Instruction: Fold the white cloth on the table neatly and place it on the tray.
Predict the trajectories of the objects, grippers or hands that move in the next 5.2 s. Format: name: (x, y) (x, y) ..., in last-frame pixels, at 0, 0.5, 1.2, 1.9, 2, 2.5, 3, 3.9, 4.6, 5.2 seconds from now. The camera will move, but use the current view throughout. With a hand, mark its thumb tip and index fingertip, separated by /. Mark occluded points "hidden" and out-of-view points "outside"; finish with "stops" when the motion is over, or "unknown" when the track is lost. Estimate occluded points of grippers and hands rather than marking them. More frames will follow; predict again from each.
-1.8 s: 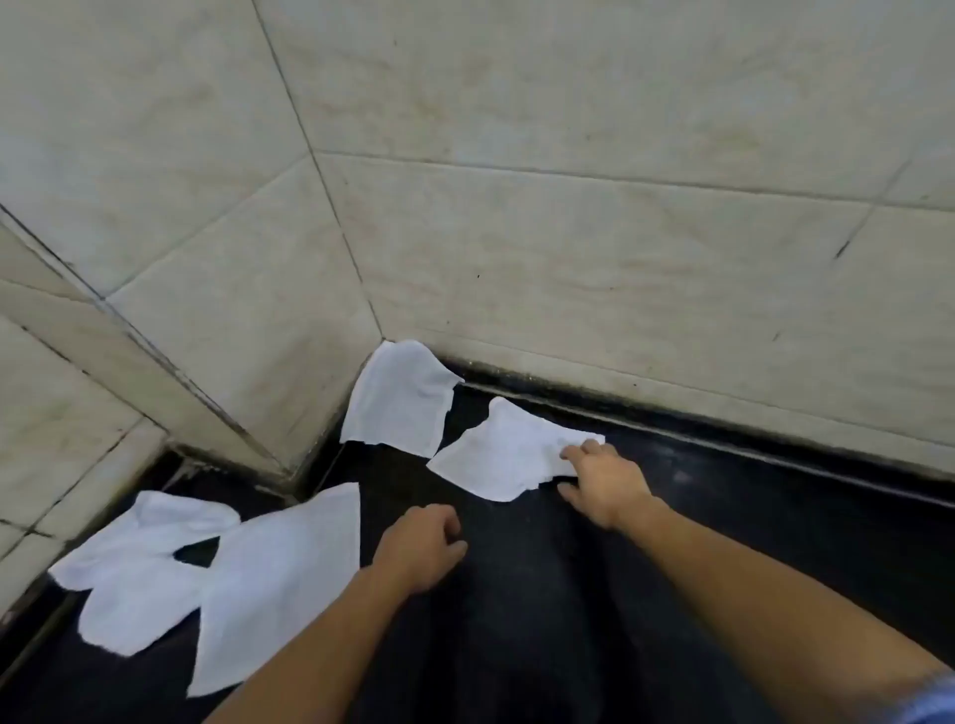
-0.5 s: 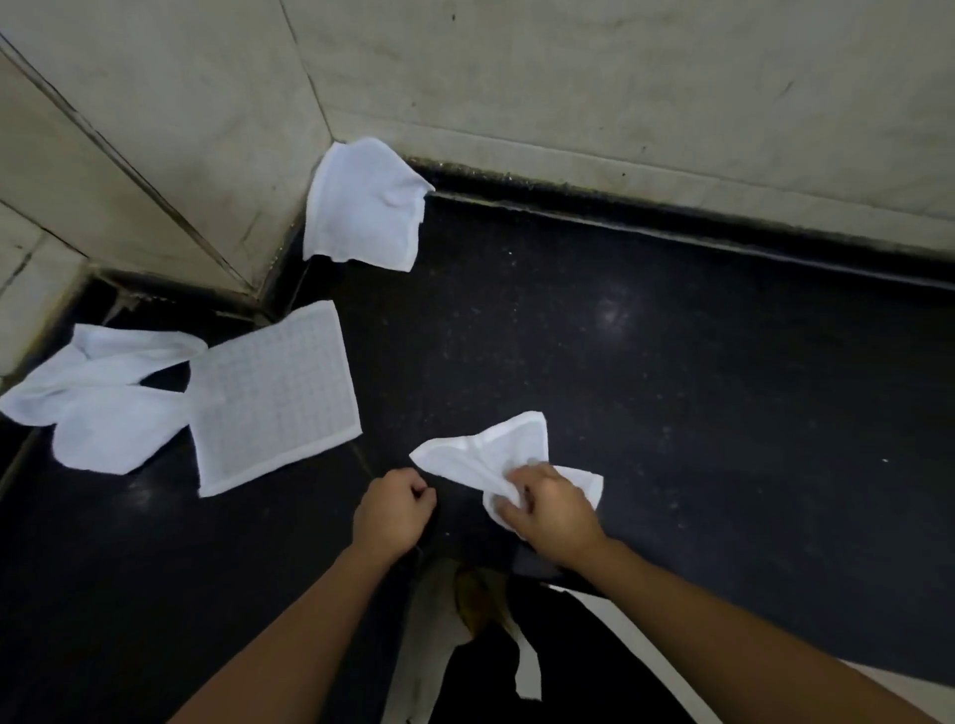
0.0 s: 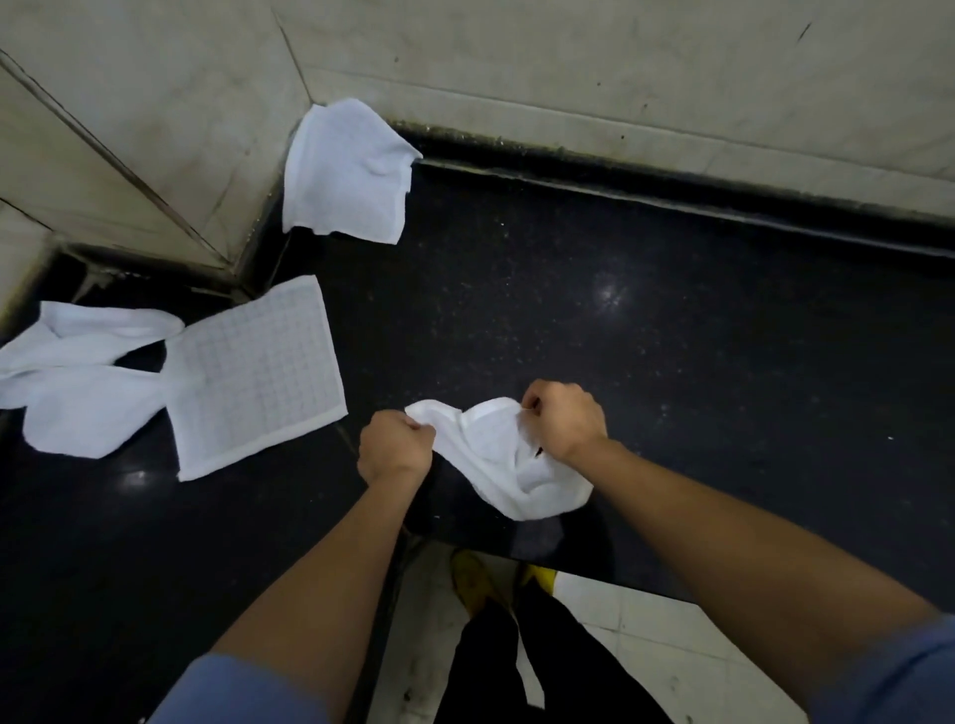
white square cloth: (500, 455) (518, 425) (507, 442) (508, 454) (515, 460) (509, 421) (514, 419) (514, 423) (461, 421) (466, 419)
left hand: (421, 427)/(424, 432) (451, 405)/(442, 442) (448, 469)/(424, 464) (462, 558)/(468, 548) (440, 558)/(450, 548) (425, 379)/(434, 375) (444, 381)/(447, 375) (434, 438)/(448, 402) (362, 444)/(361, 423) (431, 444)/(441, 399)
right hand: (532, 407)/(527, 406) (586, 387)/(599, 380) (580, 498)/(596, 502) (593, 530)/(587, 523) (599, 541)/(595, 534) (591, 406)/(599, 421) (589, 410)/(595, 407) (582, 422)/(590, 425) (430, 408)/(444, 409) (493, 446)/(501, 406)

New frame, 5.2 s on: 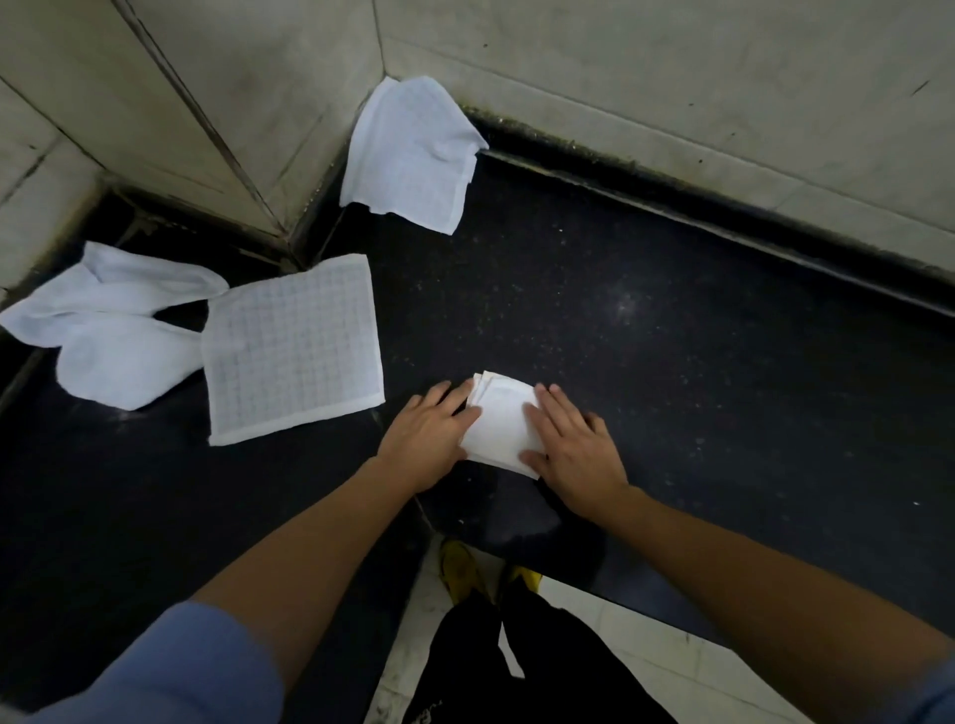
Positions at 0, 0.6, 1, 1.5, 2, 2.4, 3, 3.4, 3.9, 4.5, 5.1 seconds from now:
white square cloth: (503, 424) (503, 431) (545, 449) outside outside outside outside outside outside outside outside
left hand: (467, 444)/(481, 400) (438, 485)/(460, 431) (421, 478)/(435, 445) (758, 515)/(747, 495) outside outside outside outside outside outside outside
right hand: (527, 455)/(537, 415) (510, 397)/(519, 369) (544, 431)/(553, 424) outside outside outside outside outside outside outside outside

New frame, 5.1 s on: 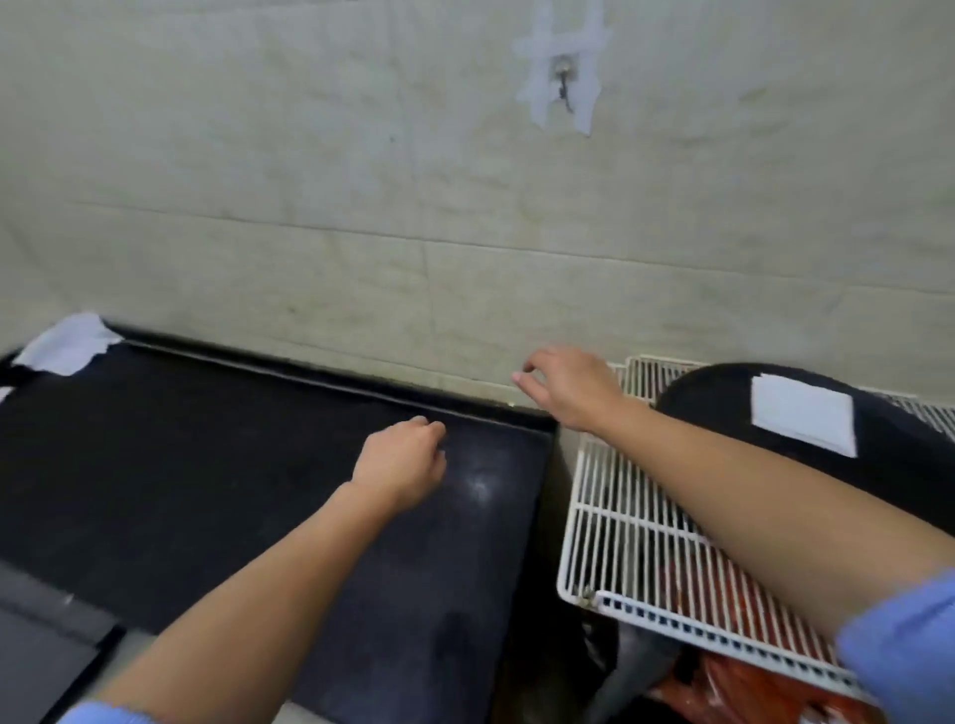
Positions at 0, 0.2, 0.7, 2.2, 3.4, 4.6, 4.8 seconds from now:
white square cloth: (4, 393) (4, 393) (4, 393) (4, 393) outside outside outside
left hand: (442, 447)/(438, 442) (253, 488)/(251, 487) outside outside outside outside outside
right hand: (513, 371)/(525, 369) (333, 407)/(360, 410) outside outside outside outside outside

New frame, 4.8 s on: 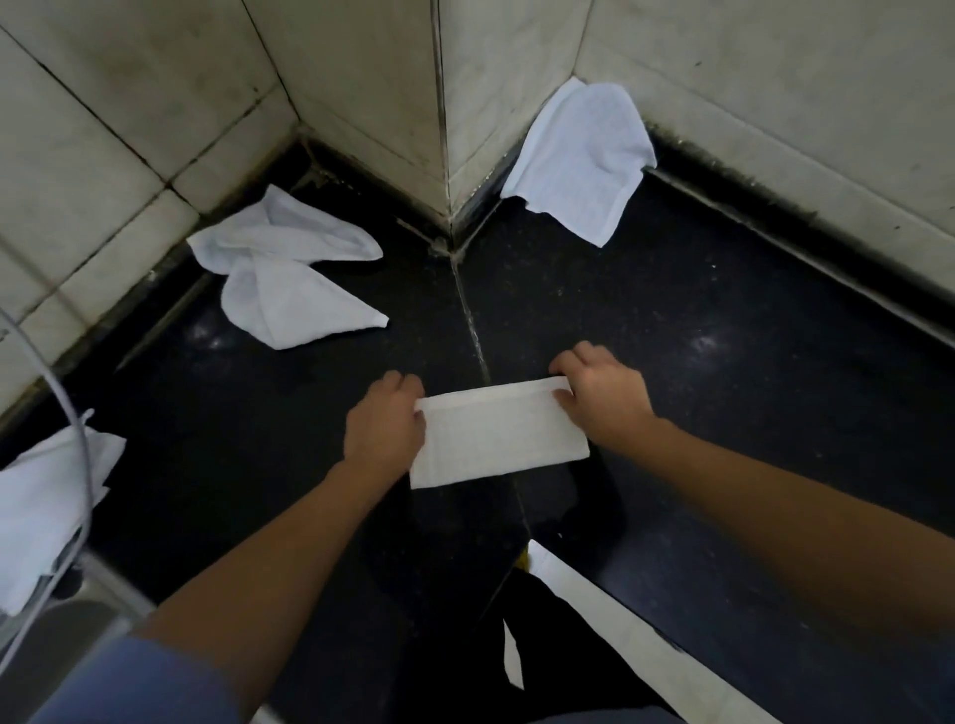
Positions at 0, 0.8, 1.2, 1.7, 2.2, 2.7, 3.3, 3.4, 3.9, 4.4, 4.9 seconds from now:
white square cloth: (498, 431) (491, 443) (465, 448) (430, 454) (437, 453) (437, 455) (436, 464) (434, 472) (574, 580) outside outside
left hand: (415, 410)/(418, 397) (424, 489)/(426, 442) (411, 477)/(404, 440) (349, 517)/(343, 491) (422, 463)/(428, 429) (422, 485)/(413, 456) (350, 566)/(336, 547) (339, 568)/(323, 547) (398, 517)/(393, 486) outside outside
right hand: (561, 391)/(559, 369) (552, 417)/(569, 405) (510, 412)/(513, 400) (414, 454)/(427, 427) (468, 458)/(454, 411) (491, 501)/(485, 455) (433, 436)/(433, 417) (432, 440)/(432, 423) (562, 495)/(575, 470) outside outside

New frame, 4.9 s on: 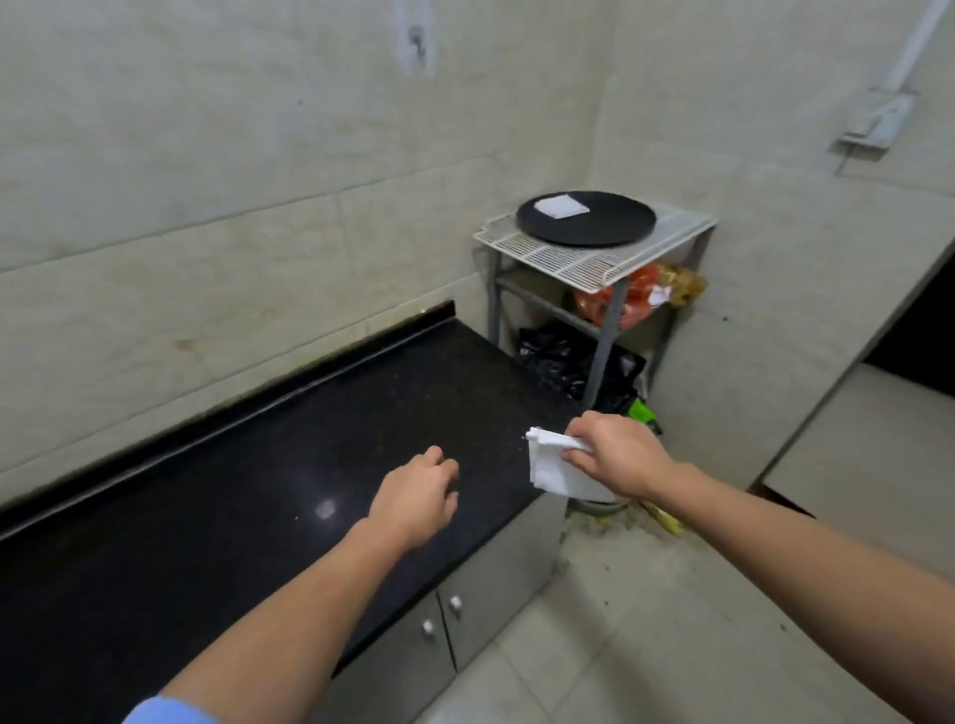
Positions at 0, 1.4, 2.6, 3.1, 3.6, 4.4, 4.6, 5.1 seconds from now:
white square cloth: (566, 466) (604, 170) (573, 185) (590, 178) hidden hidden hidden hidden
left hand: (457, 489)/(453, 476) (574, 224)/(568, 219) (569, 231)/(560, 236) (481, 319)/(472, 326) (280, 611)/(270, 621) outside outside outside
right hand: (564, 449)/(570, 446) (595, 173)/(592, 173) (549, 203)/(543, 196) (472, 246)/(469, 250) (302, 459)/(303, 456) outside outside outside

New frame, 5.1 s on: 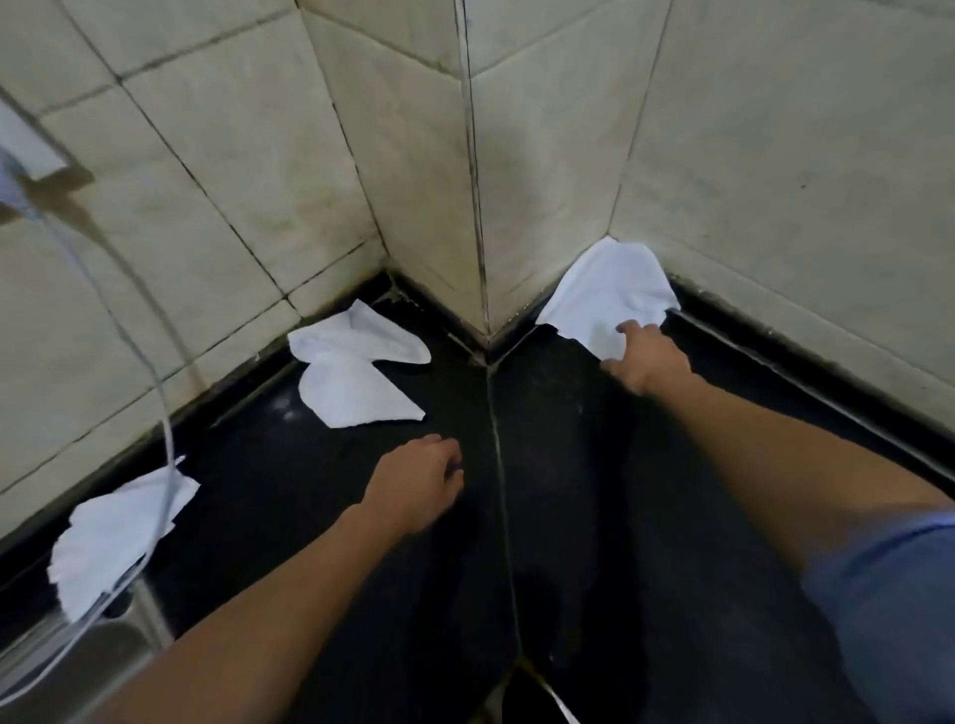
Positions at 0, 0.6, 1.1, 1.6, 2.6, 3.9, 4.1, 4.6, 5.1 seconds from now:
white square cloth: (609, 296) (581, 329) (517, 531) (534, 572) (529, 535) (517, 584) (517, 572) (525, 544) (521, 544)
left hand: (463, 465)/(457, 462) (431, 468)/(431, 465) (413, 542)/(411, 542) (482, 531)/(464, 519) (495, 575)/(481, 495) (431, 704)/(441, 694) (431, 614)/(442, 607) (452, 494)/(456, 495) (463, 567)/(460, 573)
right hand: (601, 362)/(622, 325) (578, 342)/(588, 345) (530, 574)/(539, 557) (582, 552)/(601, 509) (559, 616)/(557, 586) (594, 677)/(587, 667) (596, 630)/(596, 629) (597, 524)/(608, 516) (552, 576)/(557, 578)

